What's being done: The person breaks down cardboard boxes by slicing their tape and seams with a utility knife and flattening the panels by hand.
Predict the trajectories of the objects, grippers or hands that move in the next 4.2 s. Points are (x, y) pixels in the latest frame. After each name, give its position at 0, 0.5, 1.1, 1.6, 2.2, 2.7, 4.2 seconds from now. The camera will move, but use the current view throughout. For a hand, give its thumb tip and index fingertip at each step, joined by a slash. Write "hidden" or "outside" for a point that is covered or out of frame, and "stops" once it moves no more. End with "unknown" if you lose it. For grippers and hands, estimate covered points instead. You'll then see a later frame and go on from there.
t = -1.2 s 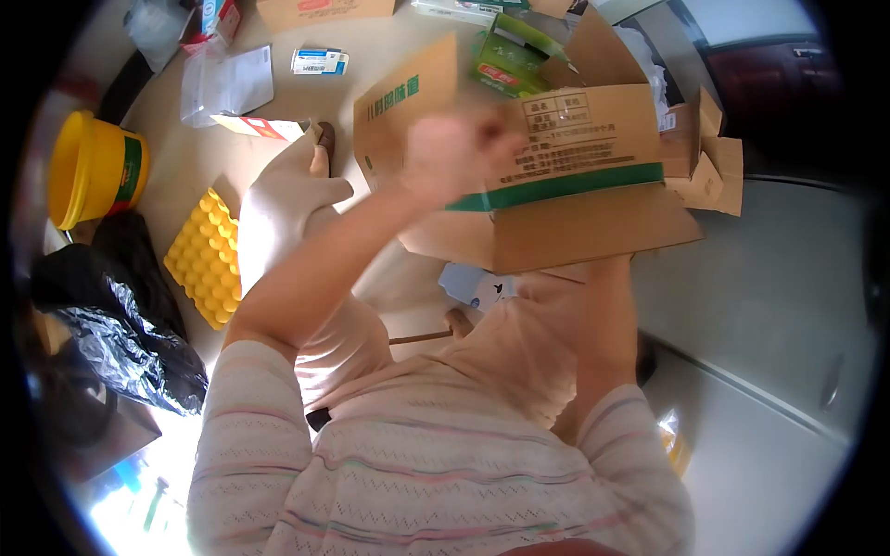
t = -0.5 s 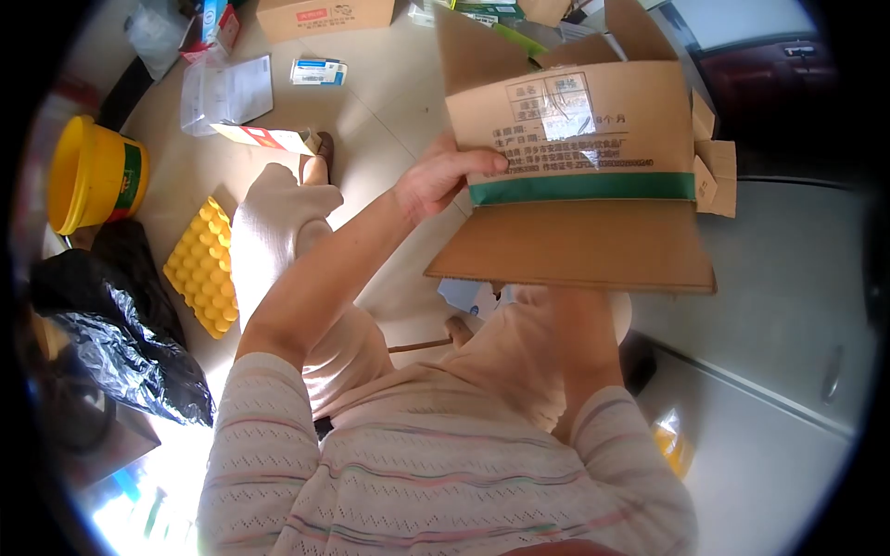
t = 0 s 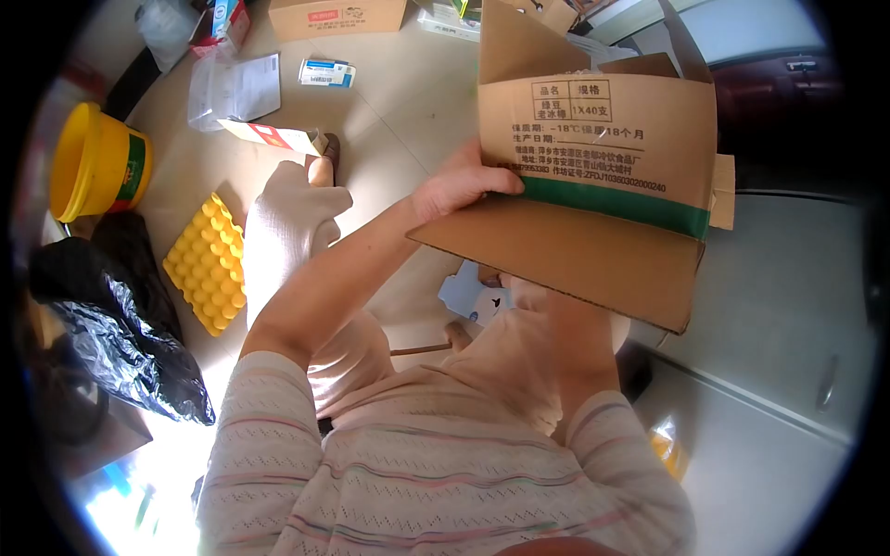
brown cardboard box with green stripe: (591, 174) (605, 180) (602, 212) (616, 193) (491, 284) (498, 287) (409, 262)
left hand: (525, 186)/(535, 145) (541, 216)/(538, 161) (537, 198)/(540, 154) (543, 224)/(541, 180) (444, 147)/(464, 96) (444, 216)/(457, 224) (244, 400)/(238, 346)
right hand: (547, 174)/(538, 175) (548, 185)/(541, 184) (546, 193)/(540, 191) (558, 213)/(551, 209) (552, 223)/(547, 217) (591, 223)/(580, 208) (576, 240)/(569, 207)

